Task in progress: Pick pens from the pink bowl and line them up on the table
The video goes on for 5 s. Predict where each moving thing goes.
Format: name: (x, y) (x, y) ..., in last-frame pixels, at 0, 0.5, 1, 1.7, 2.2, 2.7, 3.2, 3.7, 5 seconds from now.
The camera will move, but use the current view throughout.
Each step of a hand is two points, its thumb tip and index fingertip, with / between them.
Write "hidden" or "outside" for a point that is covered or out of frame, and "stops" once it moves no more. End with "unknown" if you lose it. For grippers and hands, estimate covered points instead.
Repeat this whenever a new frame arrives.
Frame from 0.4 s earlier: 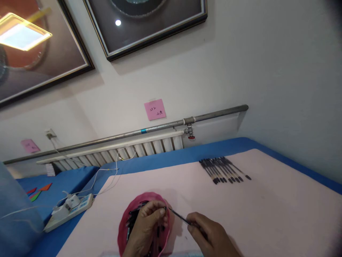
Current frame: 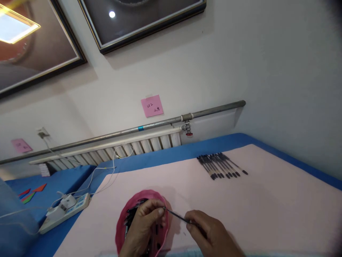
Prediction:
black gel pen with clear barrel: (184, 220) (184, 225) (179, 224) (180, 225) (180, 225) (178, 221) (178, 222) (178, 229) (201, 209)
left hand: (163, 208)/(163, 205) (165, 216)/(165, 214) (164, 204)/(161, 213) (167, 206)/(164, 213) (166, 206)/(164, 211) (161, 203)/(158, 208) (161, 203)/(157, 210) (163, 205)/(160, 213) (168, 214)/(170, 216)
right hand: (189, 222)/(186, 230) (188, 228)/(182, 232) (182, 229)/(179, 236) (182, 229)/(177, 230) (181, 222)/(181, 235) (184, 223)/(186, 240) (182, 231)/(183, 234) (181, 235)/(185, 246) (192, 212)/(191, 214)

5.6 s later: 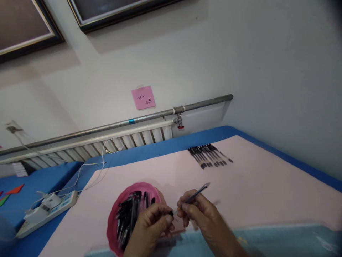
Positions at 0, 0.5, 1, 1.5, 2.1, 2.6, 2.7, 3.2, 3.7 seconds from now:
left hand: (174, 215)/(174, 214) (174, 216)/(174, 217) (175, 215)/(175, 215) (175, 214)/(175, 215) (175, 212)/(175, 215) (173, 211)/(173, 214) (172, 211)/(173, 214) (176, 212)/(174, 216) (143, 195)/(147, 195)
right hand: (184, 202)/(182, 203) (179, 203)/(180, 206) (182, 201)/(179, 204) (181, 198)/(179, 199) (182, 199)/(178, 200) (184, 206)/(176, 198) (181, 205)/(175, 200) (180, 202)/(182, 211) (183, 197)/(181, 205)

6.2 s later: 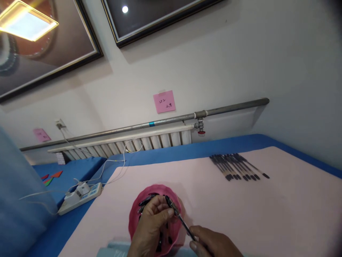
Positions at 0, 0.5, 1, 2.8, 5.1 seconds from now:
black gel pen with clear barrel: (185, 227) (185, 226) (190, 219) (216, 171) (214, 169)
black pen cap: (170, 203) (172, 202) (178, 194) hidden hidden
left hand: (174, 209)/(171, 203) (179, 209)/(173, 203) (181, 207)/(179, 201) (191, 215)/(192, 215) (157, 214)/(159, 218)

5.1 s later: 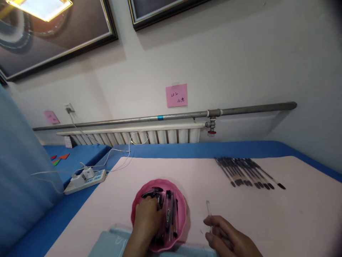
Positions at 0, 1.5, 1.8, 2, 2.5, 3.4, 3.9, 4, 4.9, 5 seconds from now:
black gel pen with clear barrel: hidden hidden hidden hidden (199, 234) (210, 222) (229, 215) (233, 215) (230, 219) (230, 219)
small black pen end plug: hidden hidden hidden hidden hidden hidden (182, 205) (192, 215) (205, 230) (205, 230)
left hand: (160, 208)/(161, 212) (168, 193)/(167, 196) (167, 193)/(166, 196) (167, 193)/(167, 196) (185, 213)/(187, 213) (170, 208)/(171, 208) (182, 206)/(184, 208) (194, 218)/(193, 220) (207, 230)/(202, 229) (207, 230)/(201, 230)

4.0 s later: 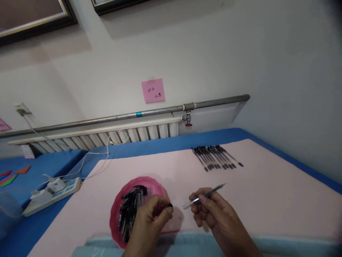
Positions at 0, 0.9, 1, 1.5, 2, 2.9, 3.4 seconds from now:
small black pen end plug: (170, 206) (181, 216) (181, 216) (179, 207) (179, 211) (186, 215) (190, 218)
left hand: (172, 208)/(171, 210) (182, 216)/(179, 216) (182, 216)/(178, 217) (174, 199)/(180, 209) (182, 208)/(179, 200) (188, 208)/(186, 221) (123, 201)/(127, 200)
right hand: (199, 193)/(196, 196) (196, 199)/(193, 201) (195, 200)/(191, 201) (197, 194)/(195, 198) (194, 195)/(193, 199) (193, 194)/(192, 200) (195, 192)/(195, 200)

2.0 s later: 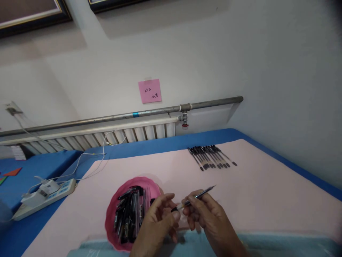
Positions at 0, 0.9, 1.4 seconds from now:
small black pen end plug: (174, 210) (181, 214) (185, 217)
left hand: (178, 208)/(175, 199) (184, 207)/(181, 220) (119, 201)/(123, 201)

